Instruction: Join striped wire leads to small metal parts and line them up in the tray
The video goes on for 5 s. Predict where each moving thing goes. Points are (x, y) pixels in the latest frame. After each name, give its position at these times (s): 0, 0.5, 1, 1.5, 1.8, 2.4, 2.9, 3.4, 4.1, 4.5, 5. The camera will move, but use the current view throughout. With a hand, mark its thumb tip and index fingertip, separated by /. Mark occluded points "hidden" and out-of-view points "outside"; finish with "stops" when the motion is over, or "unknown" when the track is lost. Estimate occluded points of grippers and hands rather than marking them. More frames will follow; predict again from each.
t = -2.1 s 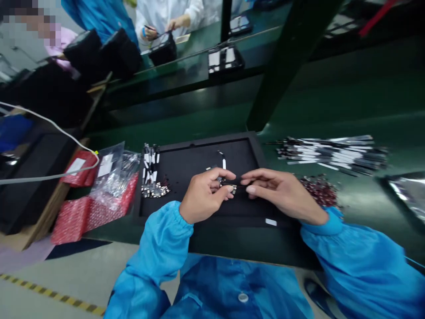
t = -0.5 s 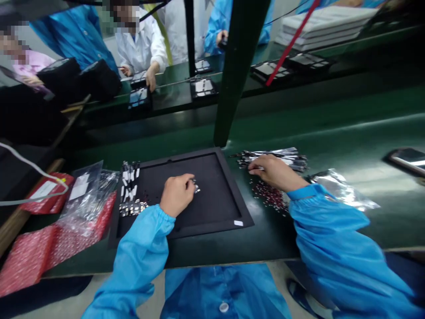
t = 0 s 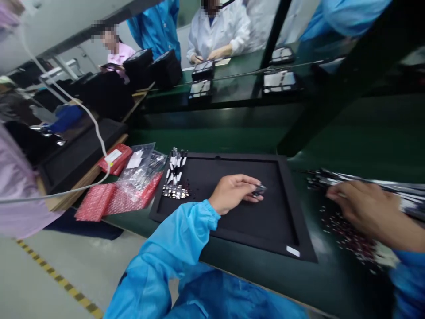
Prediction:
small metal part: (260, 190) (252, 182) (254, 189) (259, 192) (260, 192) (258, 192) (259, 191) (261, 190) (268, 189) (267, 191) (270, 195)
black and white striped wire lead: hidden (354, 190) (282, 197) (306, 196) (307, 198) (308, 199) hidden hidden hidden hidden hidden
left hand: (257, 188)/(256, 185) (253, 181)/(253, 174) (262, 195)/(260, 188) (269, 199)/(262, 193) (268, 198)/(263, 194) (267, 198)/(265, 195) (266, 196)/(267, 197) (268, 195)/(269, 194) (270, 196)/(269, 191) (267, 197)/(266, 193) (262, 198)/(264, 200)
right hand: (331, 191)/(329, 194) (334, 185)/(338, 176) (275, 197)/(275, 179) (276, 197)/(275, 181) (276, 197)/(275, 182) (275, 199)/(275, 183) (275, 200)/(271, 188) (276, 199)/(270, 191) (277, 197)/(274, 190) (274, 196)/(270, 195) (274, 199)/(271, 200)

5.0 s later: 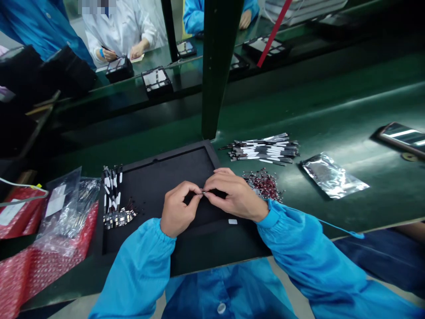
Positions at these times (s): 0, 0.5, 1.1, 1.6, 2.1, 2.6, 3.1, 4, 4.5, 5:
small metal part: (201, 192) (201, 195) (186, 182) (191, 185) (193, 197) (189, 198) (191, 197) (193, 195) (199, 195) (200, 196)
black and white striped wire lead: hidden hidden (205, 159) (184, 167) (192, 169) stops
left hand: (200, 195)/(200, 196) (201, 197)/(202, 199) (193, 183)/(188, 175) (196, 185)/(185, 175) (204, 197)/(208, 197) (202, 193)/(205, 200) (201, 192)/(204, 198) (202, 194)/(201, 195) (202, 193)/(193, 181) (204, 195)/(194, 180)
right hand: (207, 192)/(205, 194) (208, 194)/(208, 200) (278, 160)/(270, 161) (269, 166)/(267, 170) (230, 192)/(228, 195) (214, 199)/(209, 195) (208, 195)/(205, 198) (208, 195)/(206, 198) (209, 196)/(208, 199) (210, 196)/(210, 200)

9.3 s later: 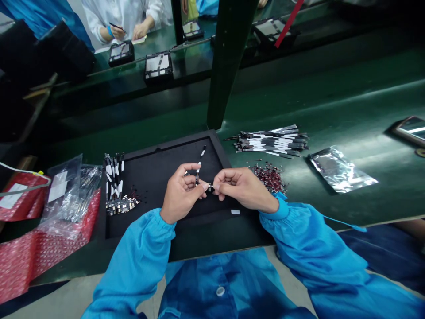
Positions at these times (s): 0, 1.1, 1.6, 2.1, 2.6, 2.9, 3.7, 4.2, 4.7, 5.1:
small metal part: (207, 186) (207, 188) (207, 189) (137, 200) hidden hidden hidden hidden hidden hidden
black and white striped wire lead: (200, 162) (200, 162) (198, 165) (127, 168) hidden hidden hidden hidden hidden hidden
small metal part: hidden hidden hidden (184, 183) (184, 183) (184, 183) (185, 179) (186, 179) (185, 172) (187, 173)
black and white striped wire lead: hidden hidden hidden hidden hidden hidden hidden (267, 135) (264, 134) (242, 155)
left hand: (211, 184)/(200, 168) (212, 185)/(200, 169) (210, 188)/(202, 170) (141, 197)/(138, 184) (146, 197)/(146, 187) (188, 181)/(186, 177) (188, 183)/(187, 177) (192, 183)/(193, 171) (189, 172)/(189, 166) (194, 176)/(193, 168)
right hand: (217, 189)/(216, 191) (211, 188)/(213, 190) (208, 188)/(211, 190) (207, 188)/(209, 185) (206, 189)/(208, 186) (219, 178)/(217, 176) (250, 146)/(248, 147) (272, 130)/(276, 129) (271, 128)/(268, 129) (213, 179)/(208, 181)

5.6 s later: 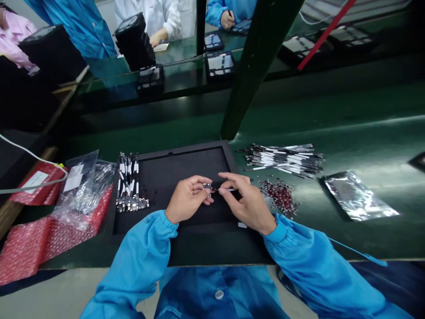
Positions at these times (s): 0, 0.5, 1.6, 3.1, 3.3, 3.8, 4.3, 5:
small metal part: (208, 188) (209, 189) (207, 189) (215, 191) (217, 194) (195, 173) (186, 174) (189, 172)
black and white striped wire lead: (229, 189) (230, 190) hidden hidden hidden (221, 185) (189, 208) (188, 202)
left hand: (212, 191)/(211, 184) (217, 193)/(213, 188) (217, 192)/(216, 189) (213, 192)/(219, 195) (215, 194)/(222, 197) (196, 176)/(193, 164) (195, 173)/(184, 172) (193, 170)/(186, 171)
right hand: (223, 189)/(218, 176) (222, 190)/(218, 178) (225, 192)/(220, 182) (223, 192)/(219, 196) (222, 194)/(220, 199) (268, 170)/(266, 172) (264, 172)/(261, 175) (257, 166)/(254, 159)

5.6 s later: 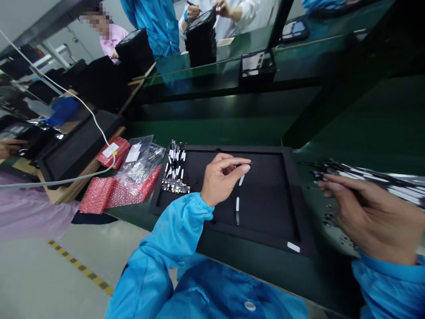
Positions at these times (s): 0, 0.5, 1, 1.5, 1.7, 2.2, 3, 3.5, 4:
small metal part: (243, 165) (247, 174) (247, 183) (253, 191) (253, 193) (253, 192) (264, 192) stops
black and white striped wire lead: (238, 194) (266, 178) (245, 164) (260, 166) (260, 167) (262, 168) (262, 166) (259, 166) (259, 165)
left hand: (249, 166)/(248, 163) (254, 175)/(246, 169) (259, 181)/(241, 170) (265, 194)/(269, 196) (268, 194)/(269, 200) (268, 194)/(267, 201) (272, 195)/(266, 187) stops

